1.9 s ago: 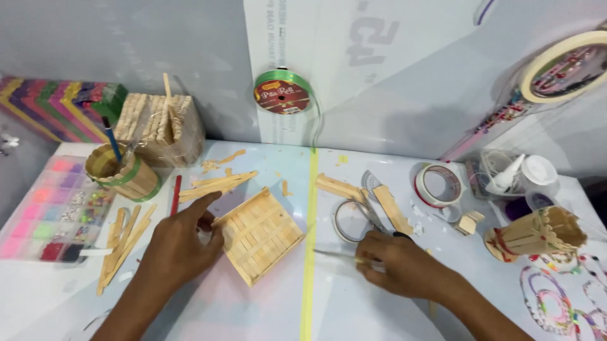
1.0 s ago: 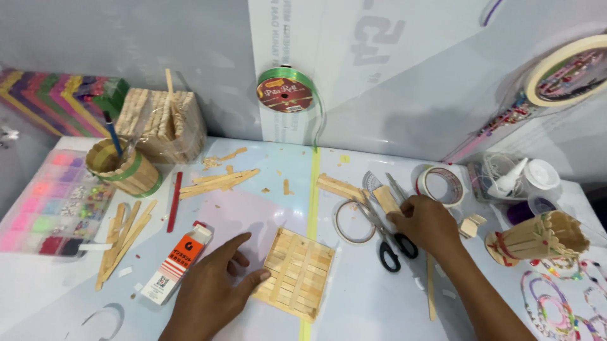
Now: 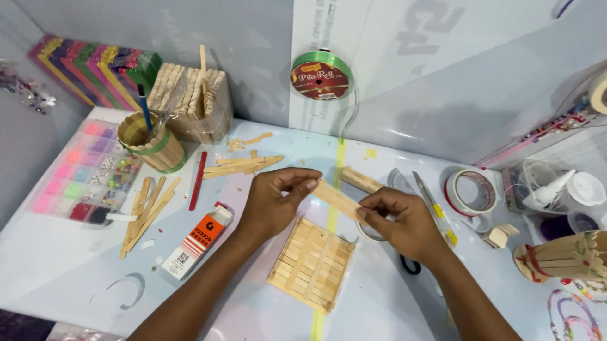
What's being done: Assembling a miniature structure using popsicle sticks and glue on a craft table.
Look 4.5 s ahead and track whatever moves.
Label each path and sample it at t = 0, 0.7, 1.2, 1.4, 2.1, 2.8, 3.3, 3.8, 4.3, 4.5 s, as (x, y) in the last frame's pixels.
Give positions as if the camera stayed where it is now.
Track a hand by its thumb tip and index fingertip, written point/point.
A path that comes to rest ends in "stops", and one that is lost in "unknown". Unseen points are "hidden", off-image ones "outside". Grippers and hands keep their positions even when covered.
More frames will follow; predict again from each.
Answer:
narrow popsicle stick panel: (339, 201) (324, 221) (323, 222) stops
left hand: (314, 182)/(320, 174) (294, 232)/(302, 200) (293, 235)/(304, 202) stops
right hand: (361, 213)/(359, 210) (348, 235)/(343, 232) (347, 232)/(339, 234) (348, 235)/(341, 233) (346, 235)/(339, 231) (342, 242)/(335, 238) (343, 242)/(334, 236) (339, 241)/(332, 238) (342, 234)/(336, 238) (341, 234)/(336, 238)

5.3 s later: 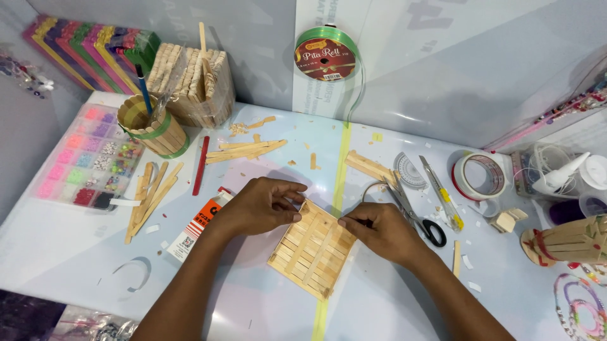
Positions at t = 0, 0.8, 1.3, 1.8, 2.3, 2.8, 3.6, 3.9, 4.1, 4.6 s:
narrow popsicle stick panel: (323, 208) (324, 209) (323, 210) (325, 211) (324, 210) (330, 213) (340, 187) (318, 161) (315, 161) (318, 170)
narrow popsicle stick panel: (370, 167) (370, 167) (370, 167) (370, 167) (370, 167) (367, 165) (382, 130) (352, 151) (335, 164) (327, 170)
left hand: (296, 219)/(305, 189) (297, 219)/(305, 188) (298, 219)/(306, 189) (297, 219)/(305, 189) (297, 219)/(305, 189) (296, 220)/(304, 190) (326, 190)/(333, 186) (319, 172)/(315, 162) (317, 172)/(315, 161) (318, 182)/(320, 173)
right hand: (345, 220)/(341, 228) (345, 220)/(340, 223) (342, 225)/(337, 223) (343, 224)/(339, 225) (343, 223)/(340, 224) (380, 176)/(381, 165) (392, 137)/(392, 133) (363, 158)/(361, 158) (344, 168)/(342, 171) (333, 175)/(333, 178)

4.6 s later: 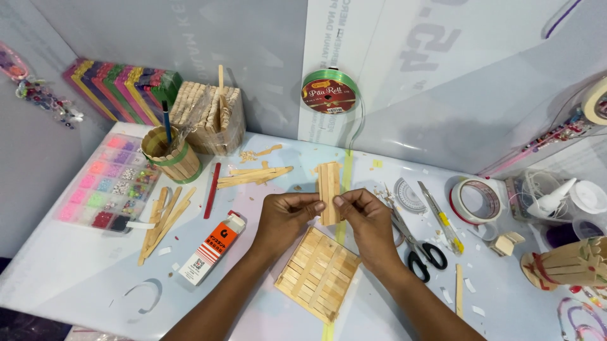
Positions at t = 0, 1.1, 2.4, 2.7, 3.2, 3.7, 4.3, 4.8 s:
woven popsicle stick tray: (319, 275) (319, 275) (319, 275) (319, 275) (316, 274) (342, 258) (351, 254) (356, 246)
narrow popsicle stick panel: (323, 193) (309, 203) (286, 190) (286, 211) (286, 201) stops
narrow popsicle stick panel: (331, 193) (322, 200) (350, 190) (345, 219) (358, 255) (386, 233) (397, 225) (369, 238)
left hand: (323, 204)/(325, 196) (317, 200)/(321, 202) (282, 184)/(277, 171) (282, 195)/(281, 181) (300, 228)/(317, 228) (304, 236)/(308, 236) (319, 256)/(316, 251) (333, 225)/(332, 224)
right hand: (337, 198)/(337, 201) (328, 207)/(332, 194) (359, 196)/(357, 190) (361, 222)/(357, 219) (376, 263)/(370, 250) (397, 239)/(396, 225) (402, 238)/(404, 231) (382, 245)/(381, 243)

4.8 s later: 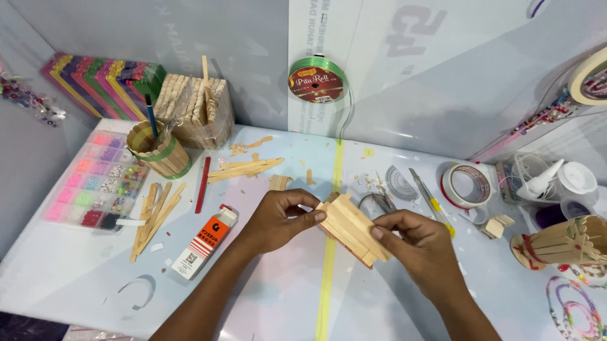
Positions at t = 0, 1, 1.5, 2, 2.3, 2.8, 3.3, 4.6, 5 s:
woven popsicle stick tray: (347, 234) (355, 234) (357, 235) (354, 233) (355, 233) (355, 233) (356, 233) (332, 234) (329, 239)
narrow popsicle stick panel: (360, 225) (372, 232) (367, 234) (364, 234) (365, 236) (366, 238) (366, 238) (405, 211) (391, 227)
left hand: (324, 214)/(324, 214) (341, 236)/(337, 218) (341, 238)/(339, 218) (342, 240)/(340, 222) (344, 242)/(340, 222) (345, 242)/(340, 222) (344, 242)/(341, 222) (290, 259)/(294, 248) (306, 214)/(312, 192)
right hand: (373, 232)/(372, 230) (386, 233)/(385, 234) (377, 237)/(379, 239) (377, 239)/(376, 235) (377, 239)/(379, 237) (379, 241)/(380, 239) (378, 241)/(380, 239) (417, 215)/(417, 212) (396, 232)/(399, 226)

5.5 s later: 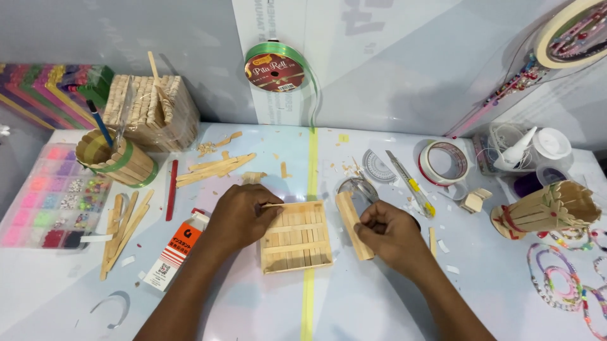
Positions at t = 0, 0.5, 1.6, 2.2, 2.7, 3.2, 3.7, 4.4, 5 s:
woven popsicle stick tray: (295, 237) (300, 241) (300, 245) stops
narrow popsicle stick panel: (355, 225) (335, 228) (329, 227) stops
left hand: (273, 209)/(282, 203) (294, 213)/(297, 206) (290, 213)/(294, 209) (288, 215)/(292, 209) (298, 213)/(299, 203) (302, 207)/(308, 199) stops
right hand: (359, 229)/(362, 226) (337, 233)/(343, 230) (330, 232)/(326, 222) (328, 234)/(323, 221) (328, 234)/(322, 221) (328, 235)/(321, 221) (326, 235)/(319, 218) stops

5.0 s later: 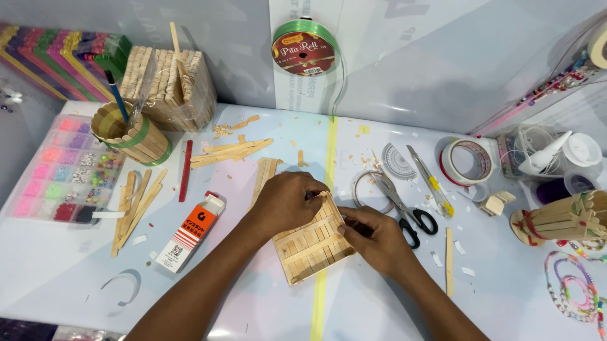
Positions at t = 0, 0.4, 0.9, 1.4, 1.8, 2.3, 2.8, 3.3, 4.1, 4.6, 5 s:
left hand: (317, 198)/(326, 189) (318, 198)/(326, 189) (314, 204)/(324, 189) (318, 197)/(334, 186) (304, 176)/(322, 162) (271, 193)/(252, 186) (277, 182)/(272, 159) (346, 274)/(350, 256) (341, 251)/(335, 216) (349, 256)/(332, 204) (348, 249)/(335, 209)

